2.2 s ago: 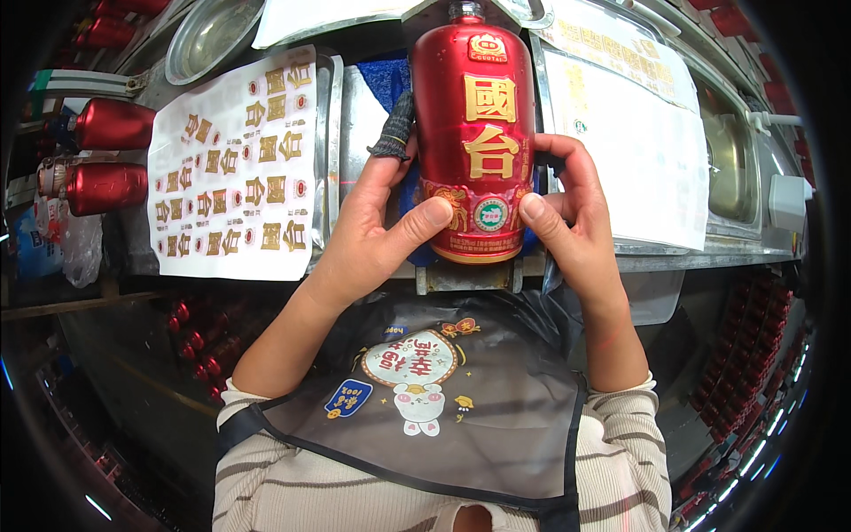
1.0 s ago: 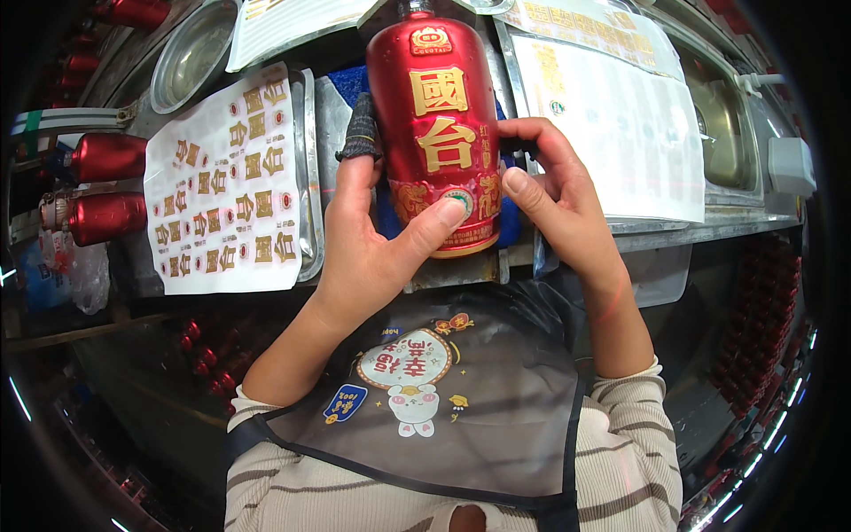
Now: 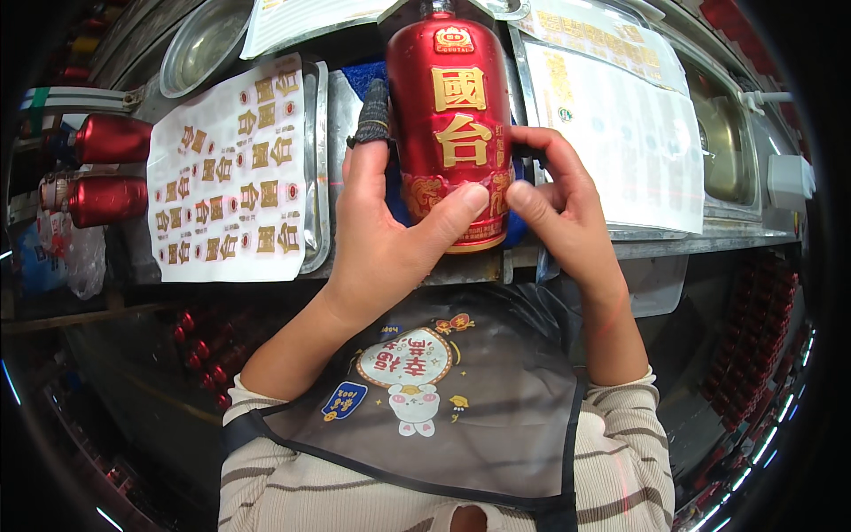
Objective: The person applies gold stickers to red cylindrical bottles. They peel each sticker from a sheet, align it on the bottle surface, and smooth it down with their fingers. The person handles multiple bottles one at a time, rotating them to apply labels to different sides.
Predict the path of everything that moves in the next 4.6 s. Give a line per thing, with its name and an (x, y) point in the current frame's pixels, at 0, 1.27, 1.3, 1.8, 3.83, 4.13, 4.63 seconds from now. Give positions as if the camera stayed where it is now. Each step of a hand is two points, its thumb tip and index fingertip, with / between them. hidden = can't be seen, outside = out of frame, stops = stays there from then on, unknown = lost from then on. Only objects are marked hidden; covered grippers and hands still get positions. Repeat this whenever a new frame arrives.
blue scraper card: (544, 263) (550, 272) (551, 271) hidden (541, 228) (565, 201) (562, 184)
left hand: (476, 190)/(429, 135) (419, 209)/(396, 126) (411, 204)/(392, 125) (449, 224)/(418, 141) (437, 219)/(395, 136) (443, 218)/(405, 139) (473, 178)/(426, 130)
right hand: (504, 181)/(508, 135) (516, 202)/(517, 139) (522, 200)/(519, 140) (504, 216)/(525, 137) (537, 201)/(557, 150) (557, 179)/(574, 164) (562, 162)/(576, 152)

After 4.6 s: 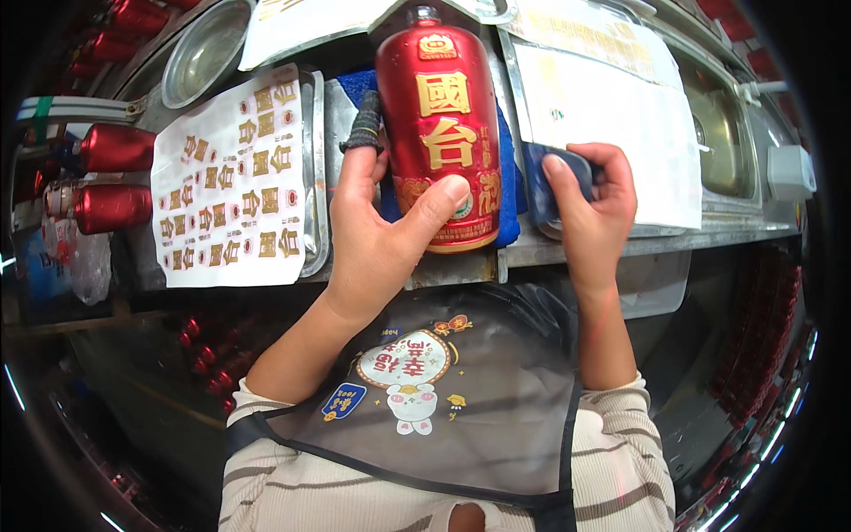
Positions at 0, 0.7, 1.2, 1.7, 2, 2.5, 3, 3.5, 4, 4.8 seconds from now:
red bottle with gold labels: (441, 133) (444, 129) (452, 131) (443, 128) (444, 133) (445, 131) (448, 131) (448, 124) (447, 126) (461, 116)
blue scraper card: (555, 182) (481, 241) (571, 216) (527, 323) (558, 213) (546, 213) (517, 237) (473, 247) (482, 246) (479, 163)
left hand: (464, 178)/(419, 134) (443, 267)/(431, 226) (463, 246)/(415, 135) (471, 238)/(422, 133) (445, 187)/(406, 121) (481, 199)/(426, 147) (468, 201)/(430, 146) (442, 187)/(415, 119) (447, 165)/(431, 131) (461, 237)/(426, 180)
right hand: (553, 161)/(568, 150) (469, 234)/(493, 207) (575, 190)/(585, 172) (519, 315)/(487, 294) (545, 214)/(586, 170) (533, 212)/(572, 178) (504, 241)/(513, 217) (480, 260)/(452, 241) (497, 273)/(448, 242) (462, 163)/(451, 137)

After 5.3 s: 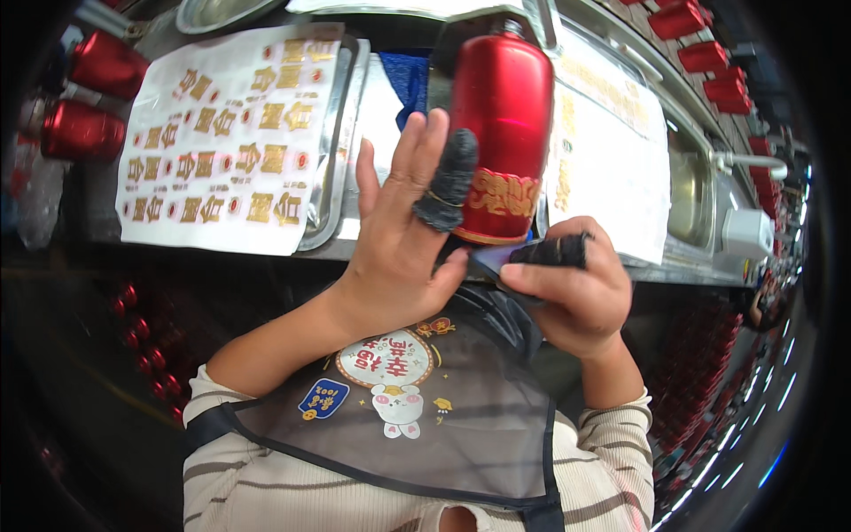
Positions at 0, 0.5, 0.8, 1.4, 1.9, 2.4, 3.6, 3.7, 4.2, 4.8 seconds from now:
red bottle with gold labels: (500, 136) (480, 135) (478, 134) (481, 133) (482, 134) (477, 134) (476, 134) (474, 138) (474, 138) (481, 137)
blue scraper card: (499, 267) (541, 225) (518, 234) (524, 270) (524, 270) (522, 265) (563, 228) (542, 230) (547, 220) (500, 223)
left hand: (456, 245)/(480, 149) (461, 245)/(461, 128) (483, 257)/(457, 136) (485, 205)/(446, 130) (488, 202)/(451, 142) (486, 203)/(443, 128) (474, 246)/(438, 128) (464, 250)/(440, 144) (477, 251)/(456, 161) (434, 232)/(452, 189)
right hand: (521, 281)/(511, 273) (536, 225)/(553, 202) (528, 251)/(543, 231) (518, 191)/(520, 193) (517, 199)/(519, 191) (519, 193)/(518, 189) (553, 212)/(575, 197) (535, 210)/(557, 196) (540, 205)/(558, 189) (506, 255)/(500, 234)

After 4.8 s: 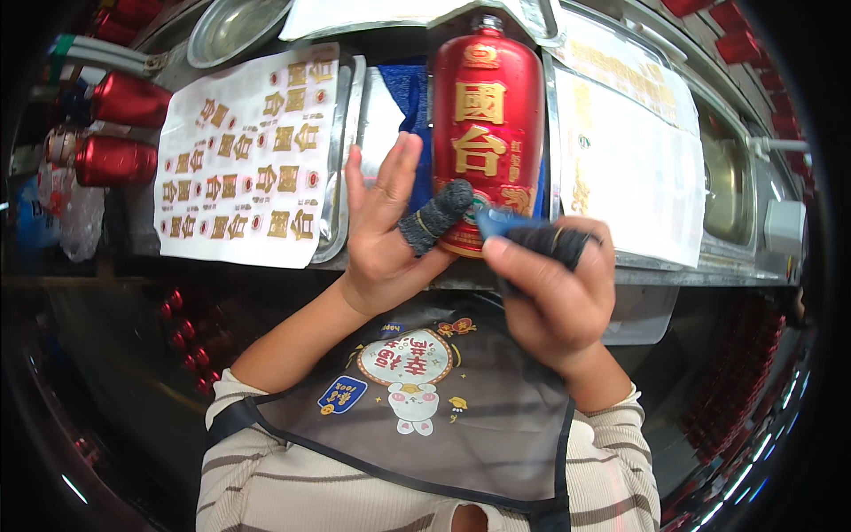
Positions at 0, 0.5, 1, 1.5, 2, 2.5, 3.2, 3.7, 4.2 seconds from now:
red bottle with gold labels: (487, 140) (487, 140) (486, 141) (486, 146) (477, 141) (490, 142) (471, 201) (215, 388) (258, 419)
blue scraper card: (503, 229) (519, 229) (547, 220) (565, 256) (555, 241) (583, 226) hidden hidden hidden
left hand: (449, 238)/(460, 195) (466, 239)/(458, 146) (497, 238)/(471, 129) (479, 251)/(430, 134) (471, 239)/(452, 146) (480, 288)/(437, 134) (413, 61)/(411, 76) (213, 400)/(216, 410) (251, 424)/(253, 430)
right hand: (513, 259)/(498, 241) (521, 253)/(516, 222) (523, 240)/(529, 208) (546, 249)/(570, 221) (550, 218)/(562, 202) (592, 208)/(595, 191) (485, 309)/(535, 172) (369, 188)/(305, 106) (427, 57)/(409, 12)

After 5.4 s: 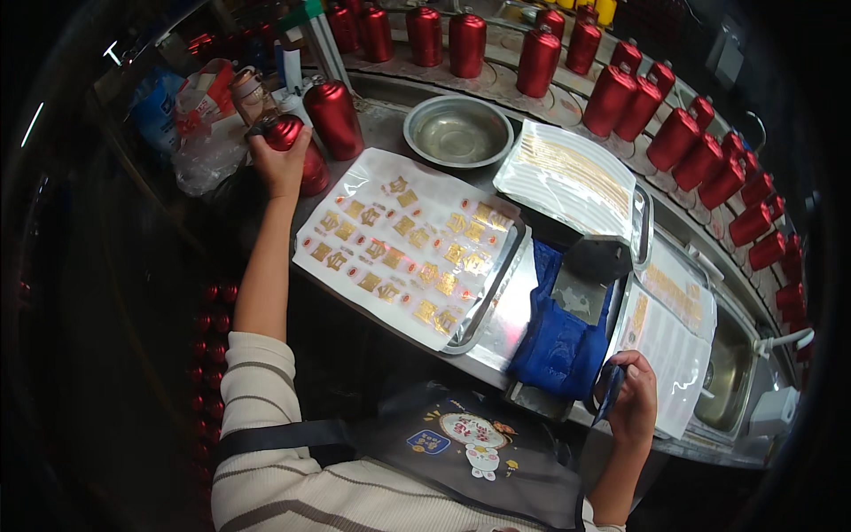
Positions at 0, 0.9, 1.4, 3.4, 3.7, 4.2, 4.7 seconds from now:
plain red bottle: (296, 154) (576, 333) (582, 319) (597, 312) stops
blue scraper card: (609, 395) (583, 409) (588, 404) (650, 410) (597, 432) (601, 424) (603, 427)
thin gold sticker strip: hidden hidden hidden (614, 352) (567, 377) (580, 368) (581, 371)
left hand: (308, 128)/(267, 123) (614, 311)/(586, 281) (597, 303)/(564, 271) (594, 338)/(608, 290) (542, 366)/(546, 328) (556, 356)/(560, 320) unknown
right hand: (633, 366)/(616, 360) (553, 397)/(606, 346) (562, 392)/(607, 337) (649, 363)/(650, 369) (592, 391)/(595, 394) (603, 381)/(603, 387) (607, 382)/(607, 388)

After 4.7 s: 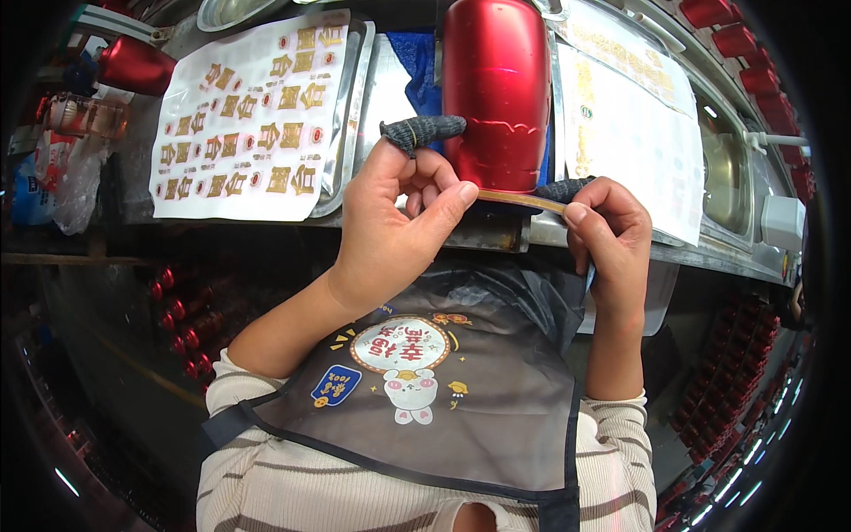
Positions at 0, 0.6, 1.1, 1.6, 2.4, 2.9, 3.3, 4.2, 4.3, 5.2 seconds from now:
blue scraper card: (588, 282) (591, 282) (588, 285) (586, 279) (584, 277) (569, 266) (555, 273) (569, 278) stops
right hand: (570, 208)/(573, 217) (573, 211)/(576, 220) (576, 213)/(579, 225) (578, 205)/(583, 220) (576, 208)/(579, 222) (550, 202)/(556, 211) (533, 207)/(538, 208) (552, 212)/(557, 215) stops

